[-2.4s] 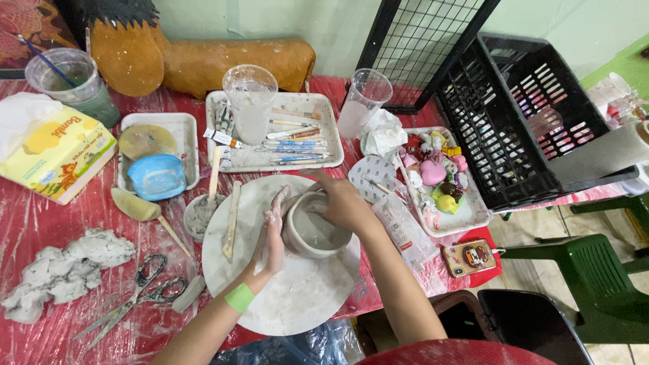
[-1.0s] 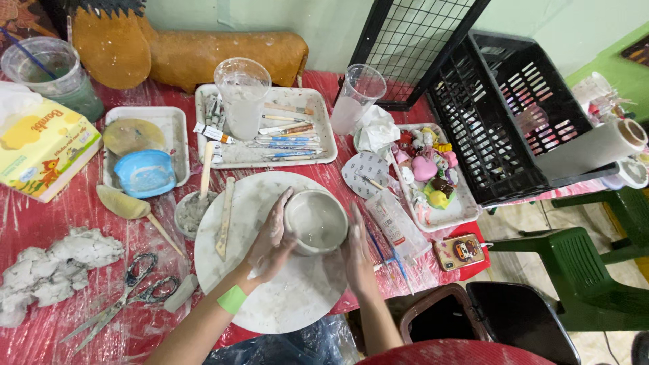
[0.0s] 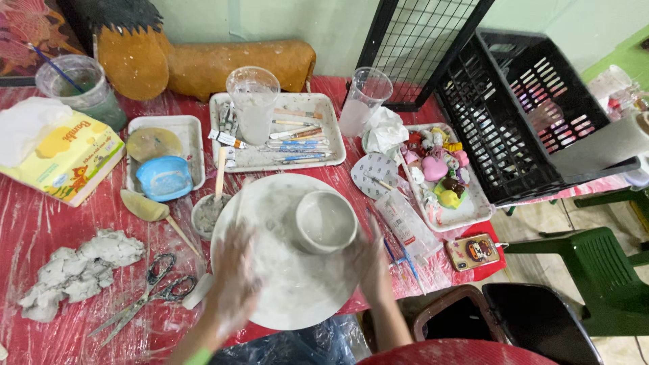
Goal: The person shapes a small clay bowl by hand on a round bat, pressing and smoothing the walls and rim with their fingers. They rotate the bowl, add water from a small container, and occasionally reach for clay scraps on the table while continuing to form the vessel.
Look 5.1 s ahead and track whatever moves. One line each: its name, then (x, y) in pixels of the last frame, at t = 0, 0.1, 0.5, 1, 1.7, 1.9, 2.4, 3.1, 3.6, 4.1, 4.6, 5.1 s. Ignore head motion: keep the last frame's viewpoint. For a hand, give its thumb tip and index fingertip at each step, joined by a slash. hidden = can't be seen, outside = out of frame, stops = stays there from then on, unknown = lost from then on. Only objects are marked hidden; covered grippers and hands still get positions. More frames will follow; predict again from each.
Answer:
small gray clay bowl: (326, 222) (317, 210) (288, 202) (290, 206) (290, 206) (290, 206) (290, 206) (295, 211) stops
left hand: (265, 276)/(252, 227) (263, 283)/(248, 236) (246, 233)/(245, 204) (253, 242)/(248, 211) (275, 261)/(253, 219) (263, 228)/(247, 188) (257, 182)/(266, 164) (253, 183)/(265, 170) (254, 180)/(267, 167) stops
right hand: (380, 236)/(373, 217) (380, 212)/(374, 195) (302, 217)/(300, 196) (288, 256)/(287, 243) (342, 238)/(340, 229) (352, 217)/(354, 205) (343, 209)/(345, 199) (295, 193)/(278, 175) (286, 196)/(277, 181) (297, 196)/(283, 176) (296, 197)/(283, 176) (290, 190)/(276, 183)

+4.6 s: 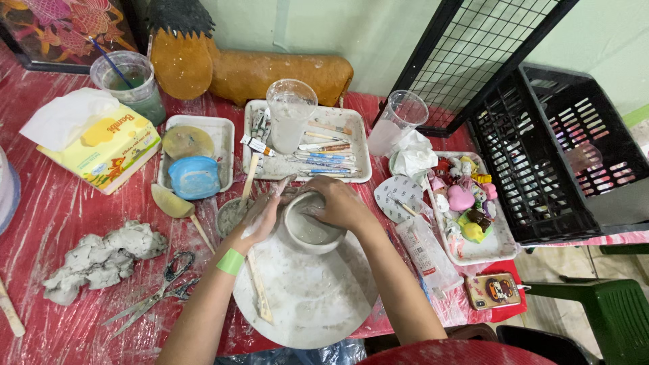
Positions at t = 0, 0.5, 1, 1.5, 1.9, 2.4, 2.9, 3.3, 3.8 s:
right hand: (315, 210)/(305, 187) (310, 202)/(297, 193) (313, 211)/(303, 187) (318, 206)/(303, 189) (314, 206)/(302, 187) (313, 202)/(306, 185) (316, 205)/(304, 175) (309, 198)/(300, 173) (310, 202)/(295, 188)

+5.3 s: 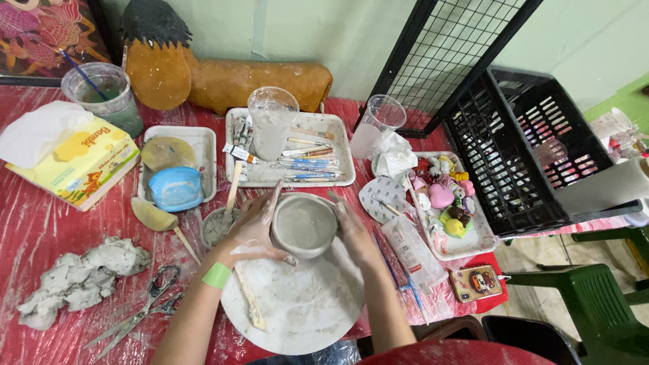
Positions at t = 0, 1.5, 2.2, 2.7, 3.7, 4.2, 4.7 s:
small gray clay bowl: (304, 225) (294, 219) (285, 228) (275, 248) stops
long wooden modeling tool: (247, 295) (181, 326) (104, 331) stops
left hand: (289, 263)/(277, 181) (180, 328)/(173, 320) (254, 283)/(241, 239) (228, 289)/(216, 238) (233, 277)/(229, 231) (257, 288)/(227, 235) (244, 280)/(233, 219)
right hand: (341, 208)/(332, 194) (268, 235)/(274, 227) (349, 238)/(364, 211) (345, 212)/(352, 190) (286, 245)/(275, 201) (280, 249)/(273, 211) (271, 290)/(268, 276)

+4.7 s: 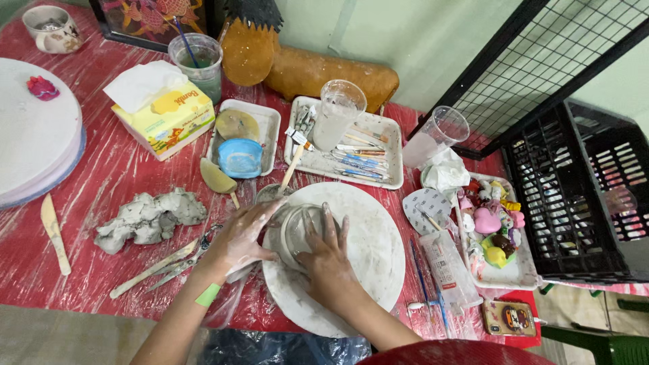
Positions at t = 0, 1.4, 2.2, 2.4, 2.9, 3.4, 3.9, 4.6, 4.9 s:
small gray clay bowl: (307, 236) (309, 236) (311, 232) (312, 232) (314, 236) (309, 251) (319, 275) (337, 264) (348, 261)
left hand: (274, 259)/(277, 198) (280, 273)/(278, 208) (299, 269)/(289, 199) (302, 266)/(281, 200) (297, 279)/(277, 199) (308, 300)/(263, 228) (311, 341)/(280, 249) (304, 313)/(279, 254) (311, 324)/(296, 264)
right hand: (298, 274)/(298, 260) (289, 281)/(298, 255) (299, 264)/(305, 252) (296, 266)/(298, 254) (345, 262)/(363, 225) (350, 291)/(362, 253) (371, 286)/(376, 254) (387, 286)/(376, 259) (398, 272)/(379, 250)

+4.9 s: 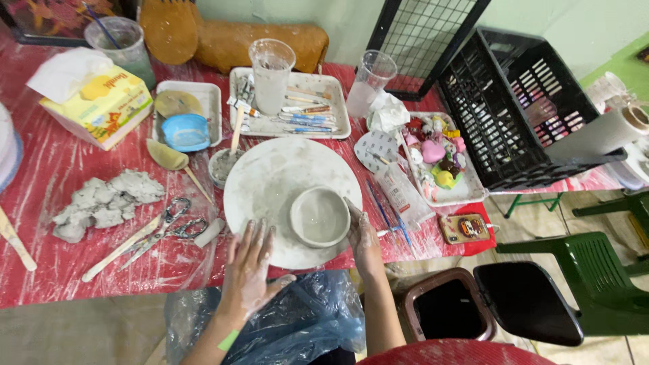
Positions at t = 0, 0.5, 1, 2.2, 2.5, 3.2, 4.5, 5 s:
small gray clay bowl: (320, 217) (331, 199) (324, 177) (291, 216) (310, 223) (325, 216) (330, 185) (335, 193)
left hand: (295, 276)/(269, 227) (300, 272)/(280, 232) (303, 306)/(289, 250) (276, 289)/(266, 254) (309, 311)/(309, 276) (284, 301)/(267, 247) (290, 276)/(291, 244) (293, 281)/(293, 247)
right hand: (366, 215)/(348, 202) (374, 209)/(356, 197) (368, 198)/(349, 186) (344, 213)/(319, 205) (365, 228)/(338, 216) (380, 225)/(354, 212) (353, 181)/(360, 162) (348, 181)/(346, 155)

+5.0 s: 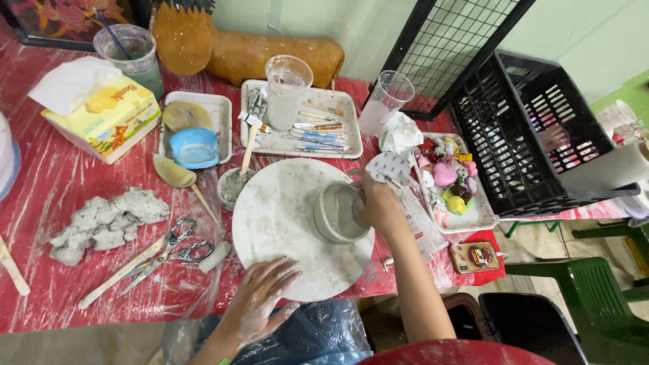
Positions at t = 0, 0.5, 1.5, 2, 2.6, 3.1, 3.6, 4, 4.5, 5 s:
small gray clay bowl: (342, 212) (344, 220) (347, 224) (345, 224) (345, 223) (344, 223) (343, 222) (343, 225) stops
right hand: (356, 200)/(355, 173) (359, 208)/(359, 173) (359, 210)/(365, 175) (359, 212)/(369, 183) (358, 208)/(361, 170) (357, 214)/(366, 174) (349, 202)/(349, 171) (357, 206)/(362, 177) (347, 211)/(360, 172) (357, 227)/(369, 190)

